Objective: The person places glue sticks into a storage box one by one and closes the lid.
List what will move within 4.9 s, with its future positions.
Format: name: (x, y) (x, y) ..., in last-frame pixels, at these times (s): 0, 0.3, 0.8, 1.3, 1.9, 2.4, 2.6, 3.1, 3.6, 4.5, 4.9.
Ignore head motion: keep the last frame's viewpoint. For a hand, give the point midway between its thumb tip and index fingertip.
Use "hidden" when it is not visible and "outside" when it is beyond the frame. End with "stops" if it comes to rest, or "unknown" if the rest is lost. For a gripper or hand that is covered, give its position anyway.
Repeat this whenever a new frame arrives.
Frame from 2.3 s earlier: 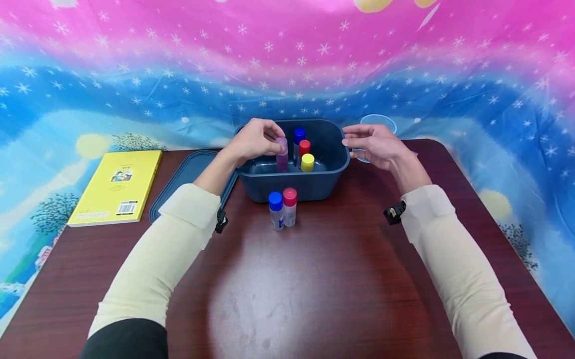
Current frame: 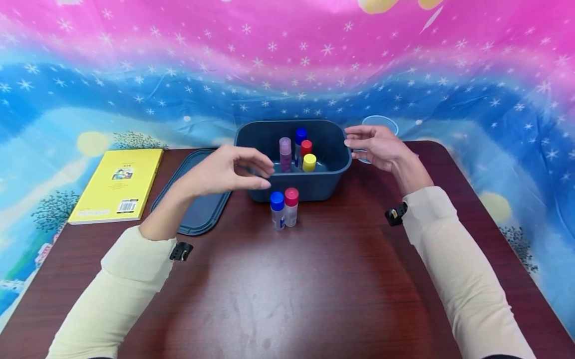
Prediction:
blue-capped glue stick: (278, 210) (278, 210) (278, 210) (269, 201) (257, 164) (261, 146) (267, 146) (278, 153) (286, 162) stops
left hand: (272, 177) (283, 193) (283, 202) (269, 187) (242, 139) (241, 124) (251, 125) (279, 137) (293, 151) (293, 152) (292, 160)

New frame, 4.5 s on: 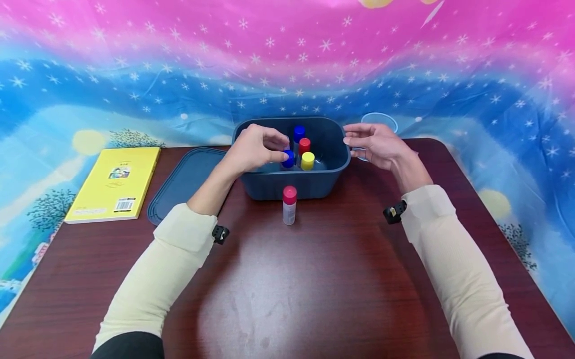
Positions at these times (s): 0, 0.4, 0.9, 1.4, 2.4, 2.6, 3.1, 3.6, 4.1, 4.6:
clear glue stick with pinkish-red cap: (289, 205) (289, 205) (289, 205) (290, 206) (279, 182) (274, 175) (261, 154) (252, 139) (261, 141) (267, 147)
left hand: (291, 150) (290, 158) (295, 191) (297, 197) (267, 161) (258, 154) (234, 137) (237, 121) (262, 123) (273, 129)

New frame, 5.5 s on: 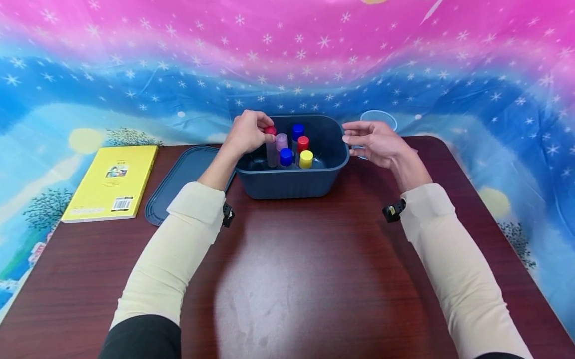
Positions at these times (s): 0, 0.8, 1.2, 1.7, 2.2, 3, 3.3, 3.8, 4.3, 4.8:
dark blue storage box lid: (186, 178) (186, 178) (186, 178) (186, 178) (186, 178) (186, 178) (186, 178) (189, 190) (196, 188) (185, 177)
left hand: (278, 130) (275, 126) (263, 122) (230, 122) (197, 139) (172, 163) (171, 172) (165, 183) (170, 182) (158, 171)

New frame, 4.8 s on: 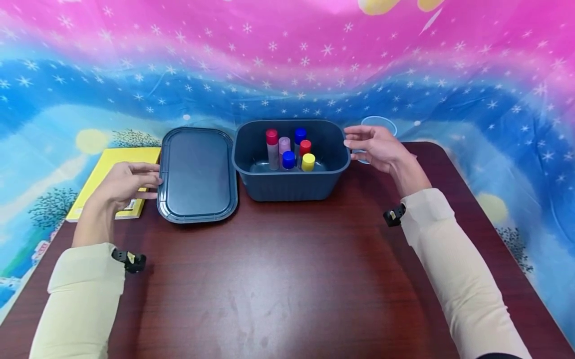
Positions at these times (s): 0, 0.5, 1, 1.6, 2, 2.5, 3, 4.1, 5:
dark blue storage box lid: (198, 174) (176, 145) (173, 95) (238, 83) (251, 65) (257, 92) (272, 101) (281, 109) (289, 134)
left hand: (163, 171) (138, 153) (136, 121) (200, 107) (203, 87) (185, 55) (223, 114) (229, 117) (245, 143)
right hand: (348, 134) (348, 133) (323, 112) (293, 120) (308, 108) (323, 110) (337, 113) (344, 120) (346, 146)

